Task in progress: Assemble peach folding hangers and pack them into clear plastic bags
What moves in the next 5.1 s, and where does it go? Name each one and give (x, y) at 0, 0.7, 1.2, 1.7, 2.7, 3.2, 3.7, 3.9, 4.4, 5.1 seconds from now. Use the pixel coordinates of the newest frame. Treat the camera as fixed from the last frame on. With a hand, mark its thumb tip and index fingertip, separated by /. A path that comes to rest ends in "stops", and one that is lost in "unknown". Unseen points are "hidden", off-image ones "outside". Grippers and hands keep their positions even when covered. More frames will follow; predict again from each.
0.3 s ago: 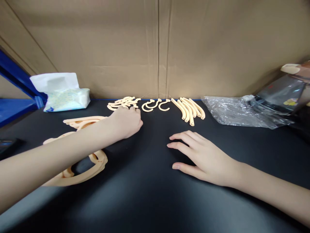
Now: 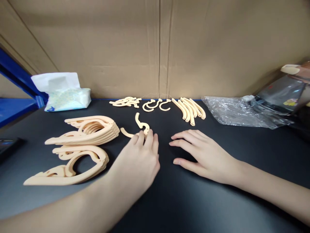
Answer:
peach hanger hook: (145, 106) (142, 107) (144, 108) (152, 139) (150, 150) (151, 144) (151, 144) (154, 145) (163, 149) (162, 153)
peach long curved hanger arm: hidden hidden hidden hidden hidden hidden (178, 110) (177, 113) (172, 129) (167, 137)
peach long curved hanger arm: hidden hidden hidden hidden hidden hidden (181, 109) (181, 112) (175, 126) (167, 132)
peach notched hanger end clip: (130, 135) (148, 163) (148, 166) (150, 166) (146, 167) (153, 169) (153, 169) (153, 171) (159, 179) (160, 179)
peach notched hanger end clip: (141, 124) (171, 155) (170, 161) (174, 164) (172, 163) (170, 163) (170, 163) (170, 163) (173, 175) (176, 176)
left hand: (154, 153)/(155, 138) (163, 197)/(171, 185) (162, 203)/(171, 197) (166, 210)/(175, 203) (165, 205)/(177, 198) (156, 168)/(156, 151) (161, 173)/(153, 151) (162, 175)/(154, 152) (168, 183)/(168, 155) (167, 181)/(170, 155)
right hand: (175, 160)/(171, 146) (142, 111)/(148, 111) (152, 115)/(153, 119) (158, 146)/(161, 149) (161, 136)/(167, 137) (178, 109)/(181, 110) (176, 115)/(182, 117) (175, 119)/(182, 121) (173, 138)/(173, 136) (176, 138)/(167, 126)

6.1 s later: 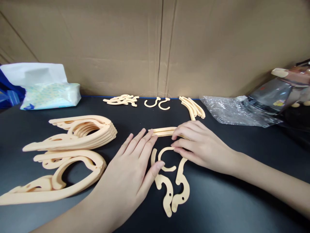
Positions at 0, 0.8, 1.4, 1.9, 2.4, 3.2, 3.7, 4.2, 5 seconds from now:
peach hanger hook: (162, 151) (181, 107) (180, 109) (180, 112) (180, 112) (175, 118) (173, 127) (173, 133) (173, 132)
peach long curved hanger arm: (166, 134) (170, 138) (161, 144) (159, 149) (159, 151) (145, 155) (148, 154) (147, 157) (145, 154)
left hand: (161, 162)/(159, 137) (163, 162)/(158, 141) (136, 157)/(152, 146) (142, 157)/(157, 149) (156, 152)/(158, 149) (161, 156)/(160, 158) (155, 158)/(166, 154) (155, 160)/(172, 152) (154, 158)/(168, 157)
right hand: (176, 148)/(175, 150) (188, 118)/(190, 124) (186, 123)/(186, 121) (181, 134)/(178, 122) (179, 145)/(177, 134) (177, 151)/(171, 138) (176, 149)/(171, 142) (177, 159)/(174, 150) (175, 153)/(172, 144)

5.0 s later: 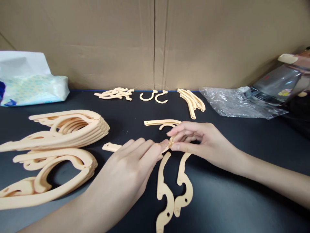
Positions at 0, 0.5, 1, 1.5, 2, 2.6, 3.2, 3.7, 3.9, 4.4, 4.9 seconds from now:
peach hanger hook: (170, 126) (172, 115) (165, 124) (155, 118) (147, 114) (152, 119) (155, 121) (156, 126) (162, 134) (157, 128) (162, 130)
peach long curved hanger arm: (138, 151) (135, 156) (139, 201) (133, 196) (130, 190) (127, 196) (126, 197) (122, 208) (133, 200) (124, 204) (126, 200)
peach long curved hanger arm: (165, 122) (165, 122) (165, 122) (169, 123) (191, 122) (196, 139) (185, 152) (187, 151) (194, 147) (186, 151) (190, 150)
left hand: (149, 155)/(164, 154) (156, 159)/(168, 146) (176, 162)/(170, 148) (164, 153)/(161, 145) (157, 142)/(153, 138) (164, 147)/(155, 156) (163, 147)/(161, 158) (167, 162)/(156, 172) (171, 170)/(158, 176) (164, 155)/(155, 169) (170, 168)/(160, 179)
right hand: (171, 149)/(168, 140) (171, 144)/(176, 136) (171, 146)/(172, 136) (186, 125)/(186, 126) (192, 103)/(186, 104) (178, 127)/(176, 132) (169, 161)/(176, 160) (170, 169)/(173, 167) (174, 165)/(177, 167) (170, 168)/(173, 164) (172, 168)/(175, 166)

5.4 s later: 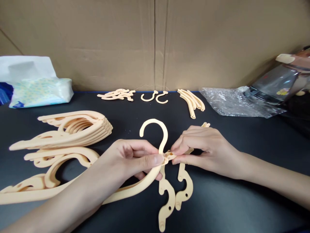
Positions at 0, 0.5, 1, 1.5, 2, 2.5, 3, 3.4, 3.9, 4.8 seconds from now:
peach hanger hook: (162, 126) (166, 126) (167, 131) (165, 128) (163, 125) (173, 112) (181, 110) (184, 108) stops
peach long curved hanger arm: (129, 192) (130, 192) (133, 193) (137, 188) (138, 181) (157, 145) (166, 140) (170, 138) stops
peach long curved hanger arm: (189, 146) (189, 143) (188, 145) (188, 148) (187, 154) (195, 128) (201, 126) (203, 125) (209, 126) (209, 126)
peach notched hanger end clip: (164, 184) (164, 184) (164, 184) (164, 184) (164, 184) (164, 184) (164, 184) (164, 184) (169, 185) (159, 172)
peach notched hanger end clip: (184, 175) (184, 175) (184, 175) (184, 175) (184, 175) (184, 175) (184, 175) (184, 175) (191, 178) (196, 176)
left hand: (169, 157)/(167, 167) (173, 157)/(170, 164) (172, 160)/(167, 164) (170, 164)/(163, 169) (168, 154)/(166, 162) (155, 152)/(160, 143) (152, 154)/(164, 146) (144, 164)/(171, 162) (163, 186)/(166, 182) (150, 154)/(148, 167)
right hand: (173, 161)/(176, 161) (175, 163)/(178, 164) (174, 169)/(180, 170) (173, 167)/(175, 170) (168, 162)/(172, 163) (179, 128)/(182, 123) (189, 125)/(186, 121) (191, 122)/(189, 119) (186, 177)/(192, 167) (177, 169)/(181, 167)

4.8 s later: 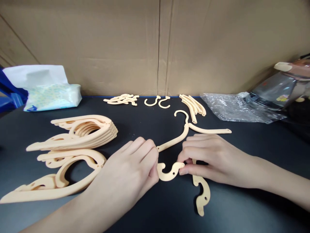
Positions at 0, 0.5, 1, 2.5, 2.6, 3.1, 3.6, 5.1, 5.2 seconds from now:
peach hanger hook: (185, 113) (185, 114) (186, 116) (183, 121) (184, 121) (187, 115) (187, 120) (157, 152) (154, 148)
peach long curved hanger arm: (174, 142) (173, 142) (173, 144) (173, 156) (174, 156) (174, 155) (172, 153) (146, 138) (149, 134)
peach long curved hanger arm: (210, 131) (213, 131) (214, 133) (203, 126) (204, 126) (207, 128) (210, 127) (161, 176) (161, 179)
peach notched hanger end clip: (163, 174) (154, 170) (147, 161) (152, 167) (153, 168) (151, 153) (150, 141) (151, 139) (155, 137)
left hand: (154, 157)/(152, 169) (155, 166)/(152, 182) (159, 161)/(147, 167) (162, 166)/(151, 176) (162, 166)/(154, 167) (152, 165)/(159, 162) (145, 154)/(158, 156) (141, 146)/(147, 133) (152, 151)/(154, 136)
right hand: (180, 172)/(184, 171) (178, 154)/(179, 153) (178, 145)/(176, 146) (178, 156)/(178, 155) (178, 156)/(178, 154) (176, 158)/(177, 156) (176, 157)/(180, 151) (176, 167)/(167, 156) (179, 158)/(170, 147)

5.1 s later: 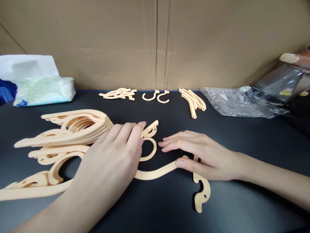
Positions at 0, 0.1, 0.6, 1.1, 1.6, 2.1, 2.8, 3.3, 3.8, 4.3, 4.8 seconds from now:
peach hanger hook: (155, 148) (151, 144) (149, 137) (149, 137) (150, 137) (152, 136) (149, 136) (148, 135) (152, 138) stops
peach long curved hanger arm: (143, 133) (147, 129) (135, 133) (135, 131) (135, 129) (137, 127) (133, 127) (133, 125) (135, 127) (131, 124) (130, 125)
peach long curved hanger arm: (159, 172) (159, 175) (152, 167) (150, 168) (156, 166) (155, 168) (152, 165) (152, 166) (154, 168) stops
peach notched hanger end clip: (149, 134) (152, 133) (150, 132) (149, 129) (149, 126) (150, 124) (145, 123) (144, 121) (147, 123) (140, 120) (140, 120)
peach notched hanger end clip: (199, 177) (199, 177) (200, 178) (203, 169) (200, 167) (201, 177) (199, 166) (198, 165) (198, 164) (194, 167) (197, 171)
left hand: (138, 142)/(144, 128) (150, 147)/(152, 131) (154, 166)/(168, 162) (172, 167)/(172, 166) (169, 167)/(179, 161) (173, 167)/(183, 168) (169, 164)/(179, 161) (169, 167)/(184, 158) (174, 169)/(184, 160) (171, 169)/(182, 163) (172, 170)/(182, 173)
right hand: (174, 163)/(165, 152) (177, 154)/(168, 143) (206, 196)/(199, 190) (198, 174)/(205, 176) (197, 173)/(201, 173) (196, 182)/(199, 179) (192, 174)/(193, 173) (195, 175)/(191, 174) (195, 175)/(190, 175) (194, 173)/(192, 176) (193, 179)/(193, 183)

